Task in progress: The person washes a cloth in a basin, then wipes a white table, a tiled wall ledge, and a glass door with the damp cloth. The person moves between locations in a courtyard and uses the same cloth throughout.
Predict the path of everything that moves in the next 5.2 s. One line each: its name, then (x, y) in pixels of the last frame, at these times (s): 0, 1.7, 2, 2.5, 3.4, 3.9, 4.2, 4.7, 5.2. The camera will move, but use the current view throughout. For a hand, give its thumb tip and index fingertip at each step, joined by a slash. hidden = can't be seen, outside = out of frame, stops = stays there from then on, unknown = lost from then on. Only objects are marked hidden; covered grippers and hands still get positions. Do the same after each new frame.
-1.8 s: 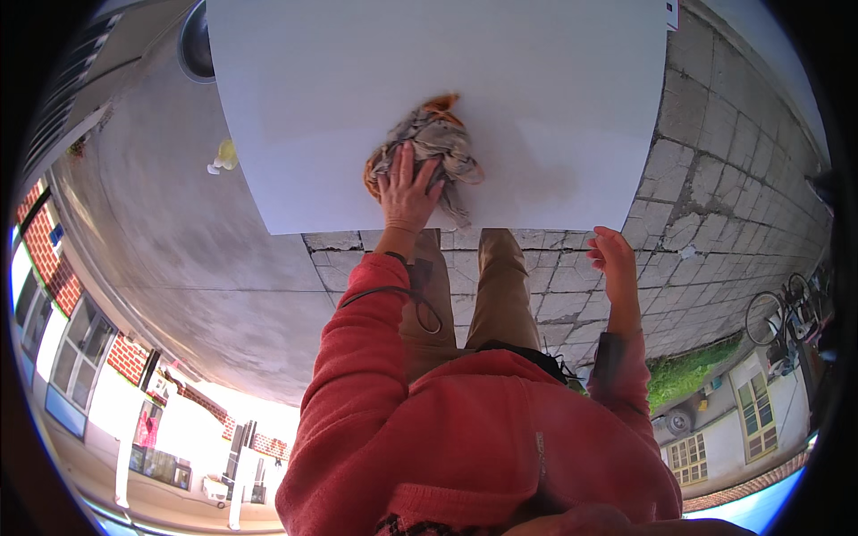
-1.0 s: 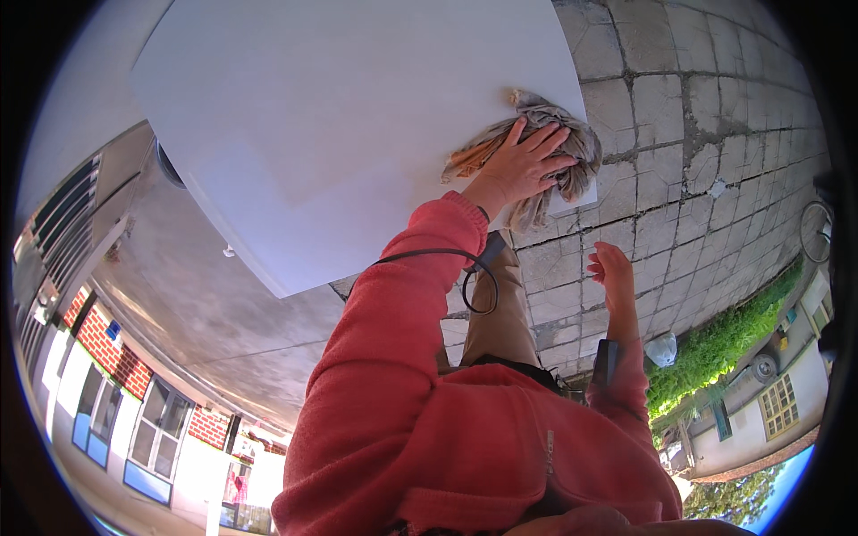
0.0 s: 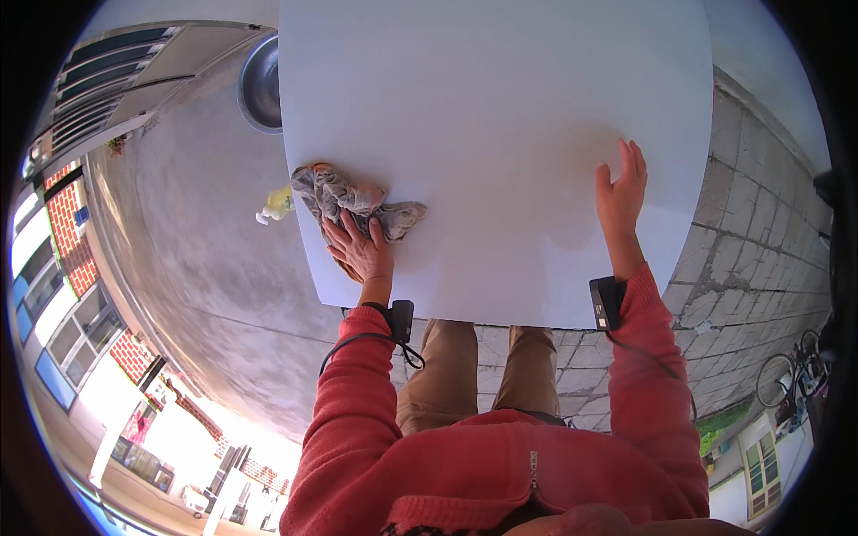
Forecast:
gray and orange cloth: (349, 205) (309, 83) (363, 116) (644, 91) outside outside outside outside (674, 85)
left hand: (375, 219)/(341, 210) (331, 96)/(305, 83) (413, 140)/(384, 120) (645, 119)/(644, 99) unknown
right hand: (605, 165)/(621, 143) (562, 80)/(597, 62) (559, 81)/(594, 63) (674, 124)/(686, 115) (511, 12)/outside (676, 13)/(684, 1) (631, 22)/(644, 6) outside (675, 143)/(687, 125)

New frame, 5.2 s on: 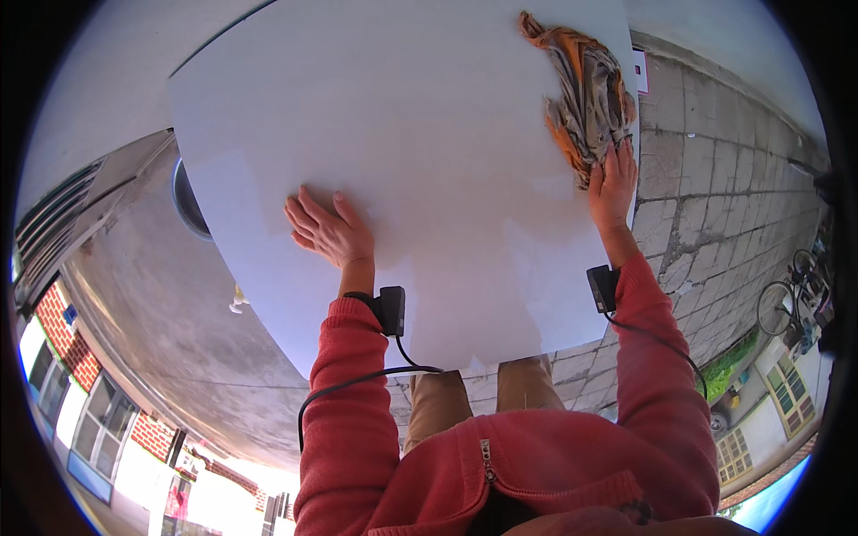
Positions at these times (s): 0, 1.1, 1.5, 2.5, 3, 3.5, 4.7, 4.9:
gray and orange cloth: (587, 96) (441, 218) (615, 265) (633, 533) (741, 422) (789, 410) hidden hidden
left hand: (337, 193)/(300, 190) (332, 189)/(298, 183) (447, 307)/(429, 288) outside (714, 492)/(734, 463) (780, 419)/(806, 397) unknown
right hand: (596, 164)/(608, 140) (486, 261)/(474, 242) (640, 281)/(629, 270) (676, 481)/(654, 485) (758, 418)/(756, 415) (796, 410)/(794, 399) (830, 248)/(821, 237) (830, 232)/(822, 222)

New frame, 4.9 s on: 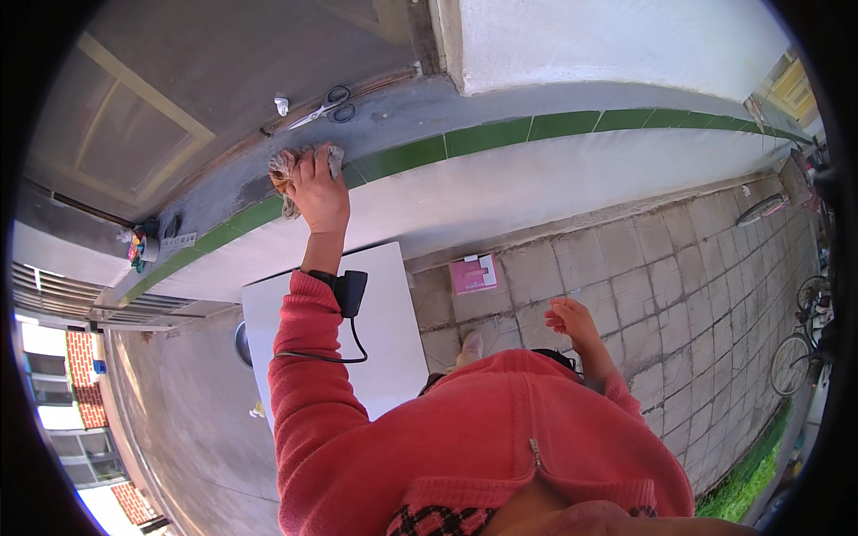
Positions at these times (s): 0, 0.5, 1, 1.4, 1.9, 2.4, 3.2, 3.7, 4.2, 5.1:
gray and orange cloth: (300, 170) (519, 113) (592, 104) (645, 105) (716, 110) (734, 114) (792, 144) (768, 124) (772, 126) (776, 125)
left hand: (337, 172)/(327, 145) (540, 140)/(565, 118) (604, 129)/(622, 113) (652, 127)/(669, 117) (726, 131)/(730, 127) (743, 133)/(745, 129) (792, 143)/(799, 138) (772, 130)/(773, 120) (774, 130)/(778, 125) (775, 122)/(776, 112)
right hand: (557, 307)/(551, 305) (603, 314)/(598, 311) (663, 312)/(659, 309) (676, 306)/(670, 306) (713, 291)/(708, 293) (722, 285)/(718, 288) (752, 303)/(748, 304) (750, 321)/(749, 323) (769, 270)/(766, 271) (775, 260)/(773, 260)

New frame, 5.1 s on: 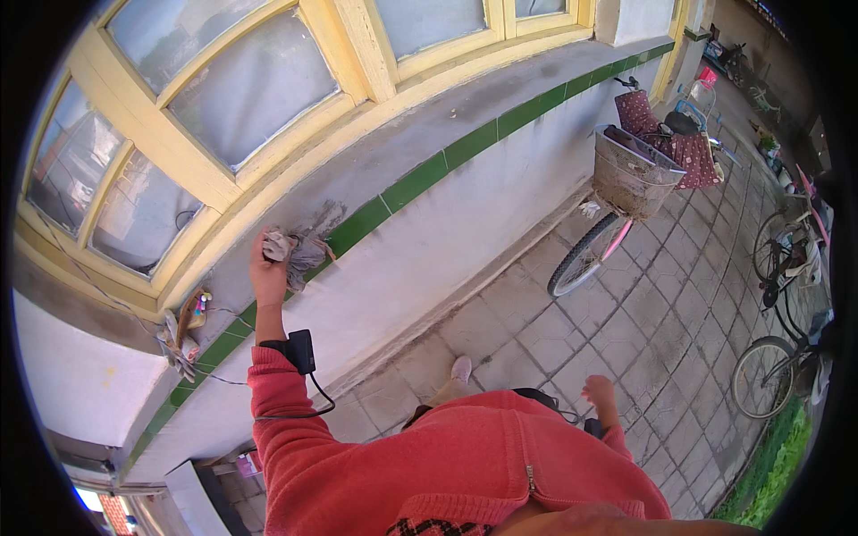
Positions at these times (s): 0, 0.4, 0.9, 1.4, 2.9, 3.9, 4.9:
gray and orange cloth: (295, 251) (406, 161) (470, 121) (457, 140) (325, 195) (342, 182) (343, 183)
left hand: (286, 246)/(271, 225) (413, 163)/(401, 137) (493, 122)/(487, 105) (468, 147)/(476, 129) (341, 190)/(344, 175) (351, 192)/(353, 168) (353, 188)/(352, 166)
right hand: (583, 385)/(583, 382) (574, 357)/(573, 357) (567, 383)/(567, 386) (561, 376)/(563, 377) (562, 367)/(564, 370) (550, 351)/(554, 350) (559, 369)/(564, 366)

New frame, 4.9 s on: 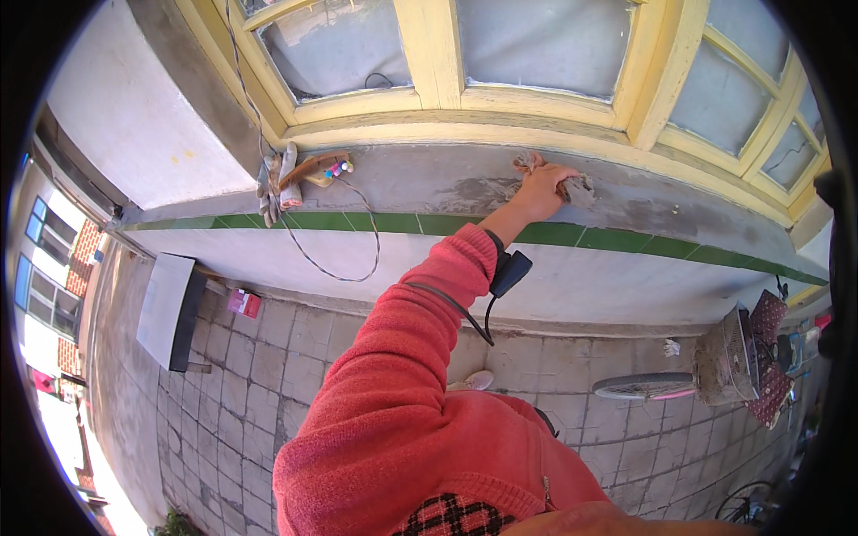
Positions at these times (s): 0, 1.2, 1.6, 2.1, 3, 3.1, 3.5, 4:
gray and orange cloth: (556, 182) outside outside (647, 34) (365, 105) (388, 97) (527, 113) (633, 169)
left hand: (560, 194)/(575, 176) outside outside (634, 36)/(657, 22) (368, 112)/(352, 97) (392, 110)/(382, 88) (544, 114)/(554, 96) (613, 169)/(632, 152)
right hand: (551, 452)/(556, 454) (557, 425)/(564, 427) (556, 421)/(563, 421) (556, 443)/(562, 445) (571, 419)/(575, 419) (570, 421)/(574, 420) (570, 432)/(570, 436) (552, 454)/(556, 456)

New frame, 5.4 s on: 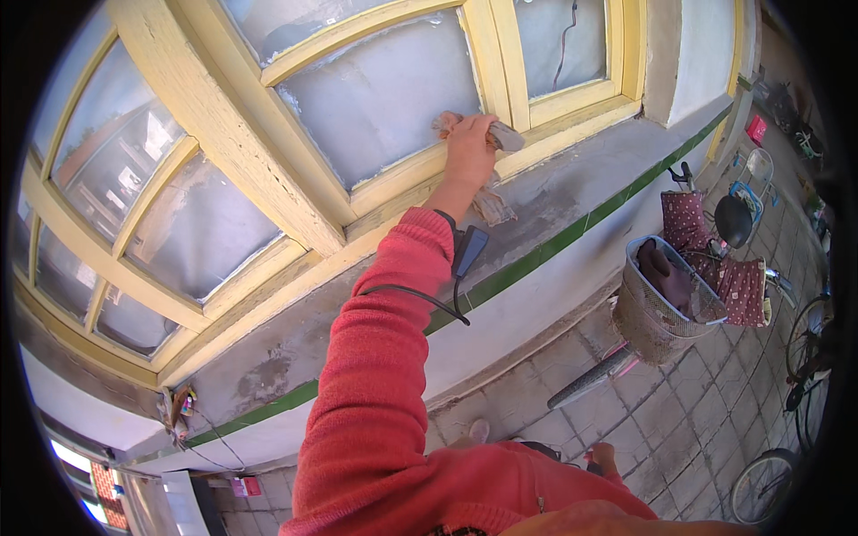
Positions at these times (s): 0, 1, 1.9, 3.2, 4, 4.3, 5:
gray and orange cloth: (485, 147) (449, 90) (574, 175) (594, 179) (592, 185) (567, 182) (646, 147)
left hand: (490, 147)/(498, 125) (434, 105)/(453, 76) (595, 185)/(595, 172) (572, 161)/(531, 122) (508, 215)/(491, 206) (497, 218)/(481, 211) (492, 223)/(482, 217)
right hand: (587, 447)/(586, 454) (583, 461)/(585, 463) (596, 447)/(593, 451) (657, 433)/(657, 435) (624, 215)/(628, 183) (567, 191)/(561, 171) (653, 142)/(648, 135)

